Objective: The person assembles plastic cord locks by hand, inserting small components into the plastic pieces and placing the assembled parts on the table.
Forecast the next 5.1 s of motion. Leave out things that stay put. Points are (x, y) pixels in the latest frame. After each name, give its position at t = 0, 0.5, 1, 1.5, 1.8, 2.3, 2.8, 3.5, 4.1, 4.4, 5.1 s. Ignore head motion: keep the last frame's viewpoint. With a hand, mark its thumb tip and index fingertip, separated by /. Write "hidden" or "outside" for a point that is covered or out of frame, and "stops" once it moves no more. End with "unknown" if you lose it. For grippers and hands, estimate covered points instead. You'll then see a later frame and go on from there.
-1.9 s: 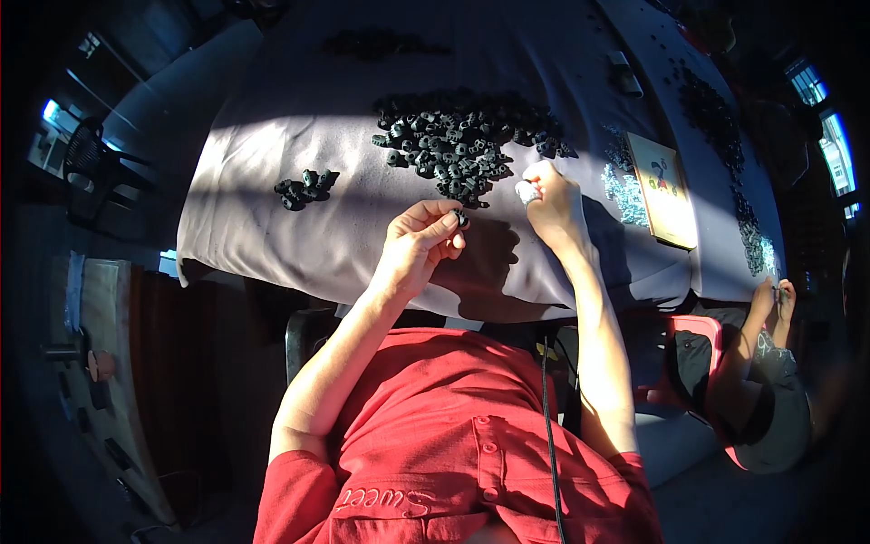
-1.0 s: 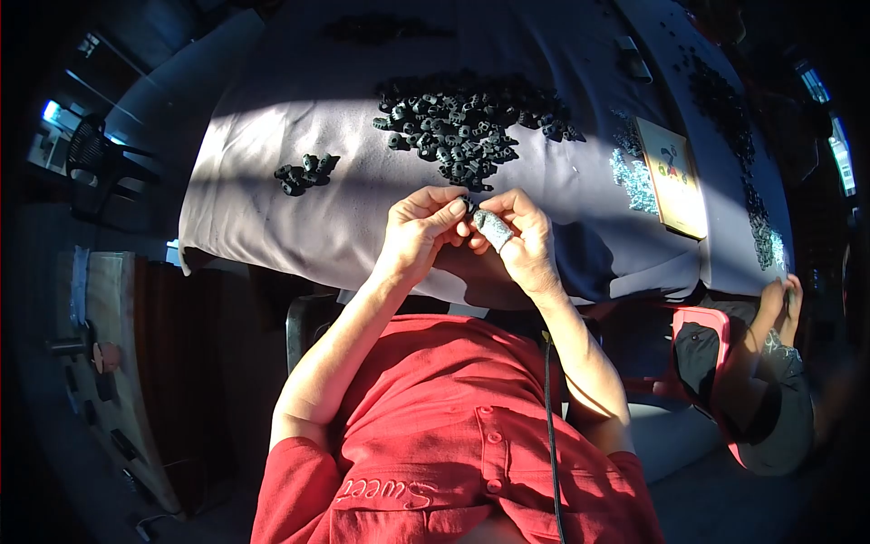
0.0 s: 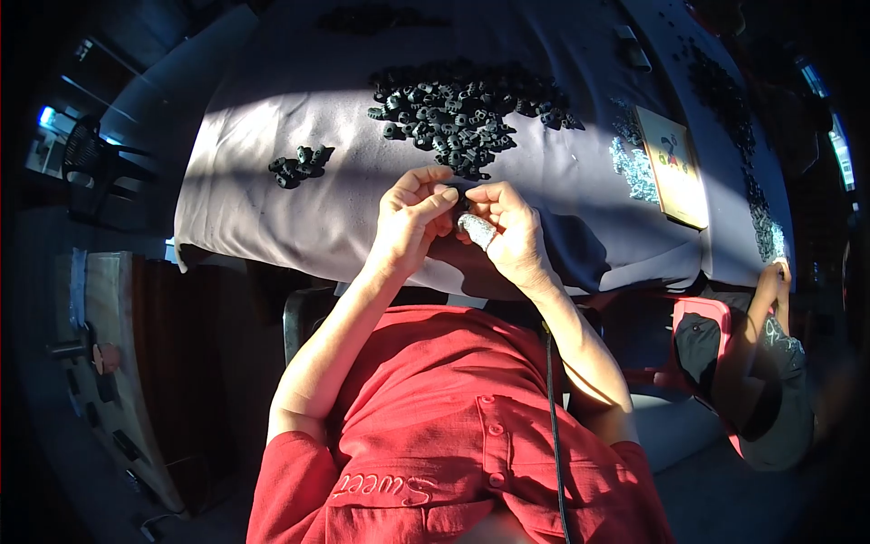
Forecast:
black plastic cord lock: (461, 201) (469, 213) (462, 213) (459, 206) (321, 152) hidden hidden hidden hidden hidden hidden
handful of assembled black cord locks: (299, 166) (299, 166) (299, 166) (299, 166) (300, 159) (302, 149) (266, 173) (223, 208) hidden hidden hidden
left hand: (451, 190)/(448, 172) (466, 205)/(465, 181) (463, 205)/(467, 192) (455, 203)/(456, 198) (314, 154)/(316, 140) (327, 157)/(315, 139) (290, 170)/(287, 157) (234, 197)/(228, 184) (239, 259)/(240, 256) (248, 251)/(250, 257) (171, 264)/(174, 260)
right hand: (464, 218)/(470, 200) (458, 233)/(463, 201) (466, 217)/(470, 201) (497, 206)/(502, 176) (517, 182)/(517, 172) (511, 186)/(512, 174) (512, 190)/(510, 176) (510, 188)/(507, 177) (510, 189)/(505, 174) (508, 190)/(504, 176) (576, 166)/(579, 156)

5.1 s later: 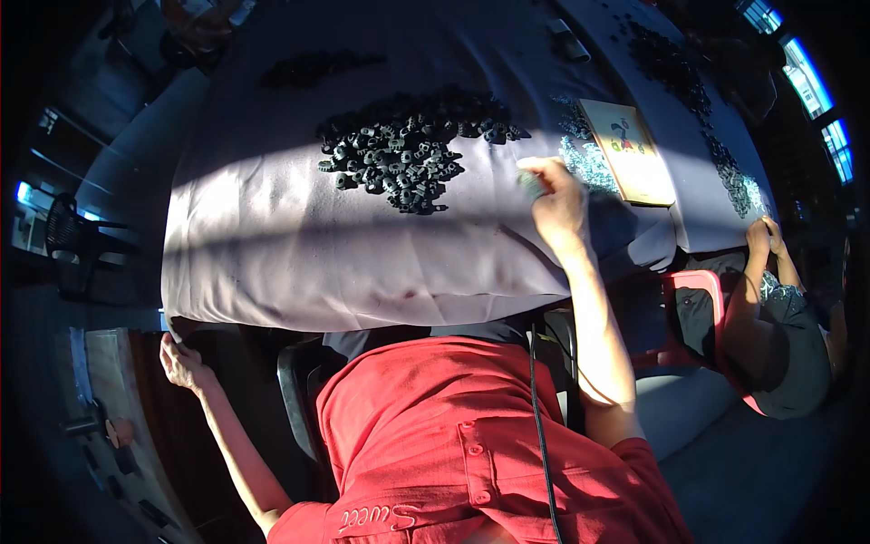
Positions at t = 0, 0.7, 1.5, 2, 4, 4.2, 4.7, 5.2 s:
bunch of small metal springs: (589, 165) (589, 165) (589, 165) (589, 165) (589, 165) (589, 165) (568, 189) (557, 190)
left hand: (165, 337)/(167, 333) (340, 196)/(343, 183) (391, 167)/(393, 151) (389, 157)/(397, 138) unknown
right hand: (524, 177)/(524, 167) (544, 164)/(544, 155) (425, 162)/(416, 151) (414, 159)/(408, 138) (516, 231)/(513, 194) (516, 230)/(515, 193) (548, 220)/(554, 189) (557, 156)/(552, 154)

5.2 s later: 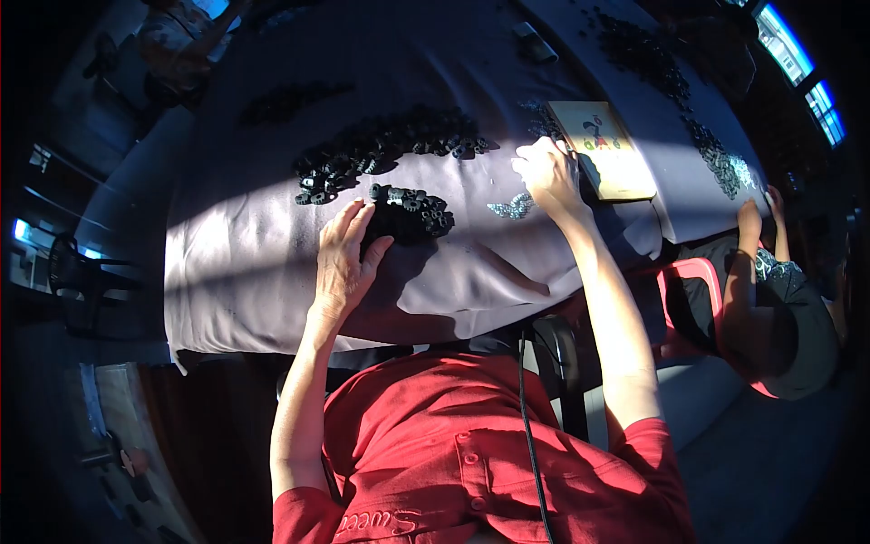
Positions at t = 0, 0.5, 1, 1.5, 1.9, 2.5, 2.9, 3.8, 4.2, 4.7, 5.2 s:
bunch of small metal springs: (533, 197) (554, 183) stops
black plastic cord lock: hidden hidden hidden hidden hidden hidden (381, 219) (395, 267) (385, 255) (380, 251) (378, 250)
left hand: (387, 240)/(372, 205) (385, 241)/(373, 206) (370, 233)/(367, 213) (371, 237)/(374, 219) (369, 238)/(371, 222) (375, 194)/(371, 184) (378, 230)/(378, 215) (397, 275)/(398, 258) (390, 266)/(389, 246) (380, 259)/(377, 242) (378, 257)/(375, 245)
right hand: (527, 164)/(523, 162) (477, 188)/(468, 183) (456, 225)/(449, 212) (454, 228)/(444, 219) (450, 233)/(444, 221) (447, 234)/(444, 222) (452, 231)/(446, 220) (411, 268)/(405, 259) (457, 215)/(452, 203) (407, 222)/(393, 212) (417, 210)/(406, 203)

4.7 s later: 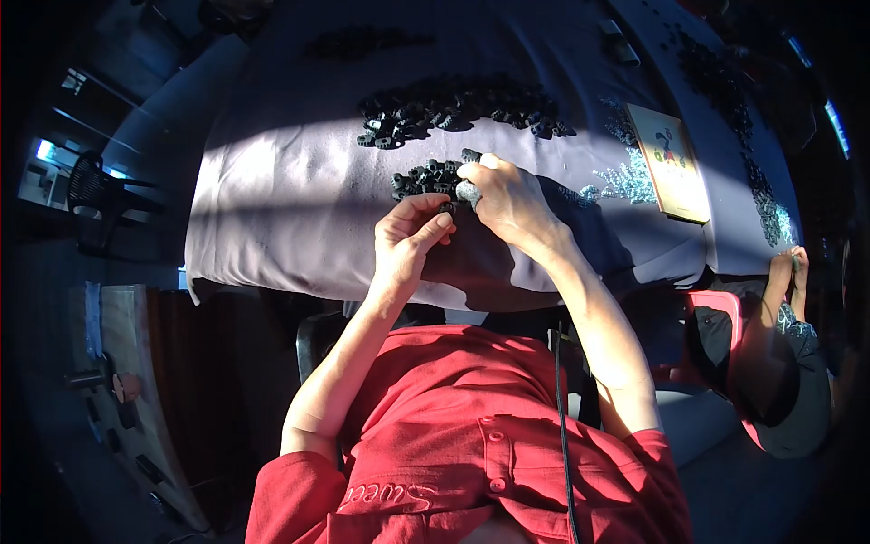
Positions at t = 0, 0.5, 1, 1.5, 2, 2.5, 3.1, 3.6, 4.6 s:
small black plastic plunger: hidden (479, 173) (468, 211) (460, 222) (458, 218) (456, 217) hidden hidden hidden
right hand: (479, 186)/(466, 173) (496, 177)/(488, 166) (482, 208)/(473, 200) (474, 219)/(463, 210) (467, 220)/(466, 211) (464, 219)/(464, 211) (466, 217)/(473, 214) (461, 216)/(467, 207) (465, 226)/(458, 231)

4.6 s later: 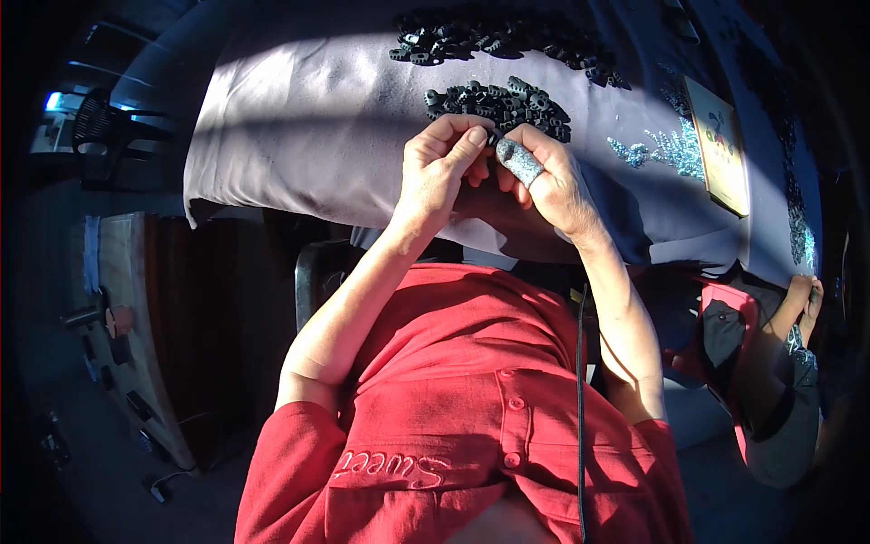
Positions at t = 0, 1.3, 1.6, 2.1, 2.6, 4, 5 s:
black plastic cord lock: (491, 136) (491, 138) (499, 148) (497, 150) (492, 153) hidden (364, 108)
left hand: (481, 131)/(490, 126) (489, 127)/(485, 104) (494, 142)/(492, 115) (488, 139)/(493, 119) (486, 138)/(489, 128) (361, 104)/(361, 94) (518, 130)/(518, 114)
right hand: (508, 156)/(499, 160) (484, 164)/(491, 129) (485, 168)/(491, 139) (491, 163)/(498, 136) (538, 143)/(541, 112) (589, 115)/(583, 103) (575, 117)/(573, 105)

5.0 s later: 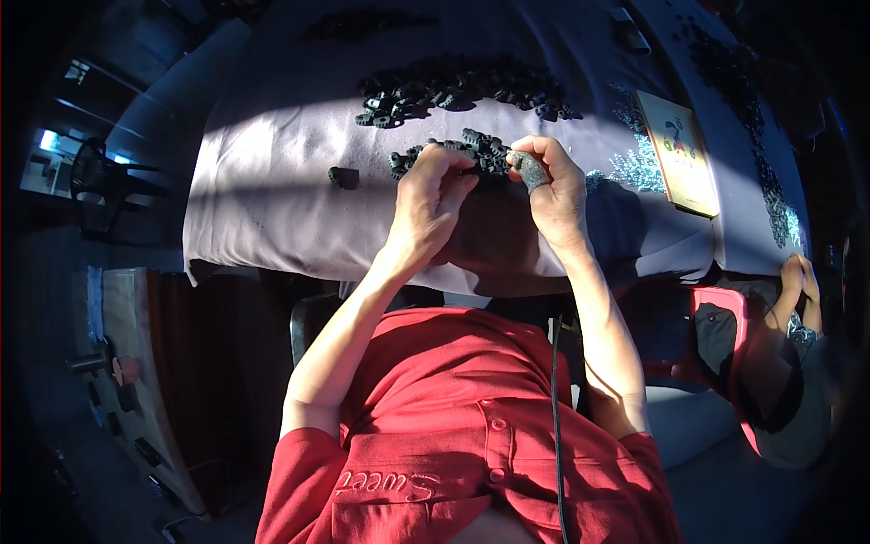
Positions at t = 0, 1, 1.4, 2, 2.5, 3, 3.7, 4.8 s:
black plastic cord lock: (470, 170) (447, 199) (430, 195) (440, 199) stops
left hand: (469, 182)/(467, 167) (444, 211)/(439, 197) (434, 200)/(431, 184) (441, 211)/(441, 192) (443, 212)/(439, 192) (443, 212)/(438, 197) (434, 193)/(443, 177) (434, 193)/(440, 184)
right hand: (520, 160)/(516, 150) (459, 205)/(456, 194) (447, 208)/(436, 190) (512, 187)/(501, 176) (525, 185)/(516, 172) (520, 181)/(515, 172) (473, 196)/(467, 183) (471, 210)/(458, 217)

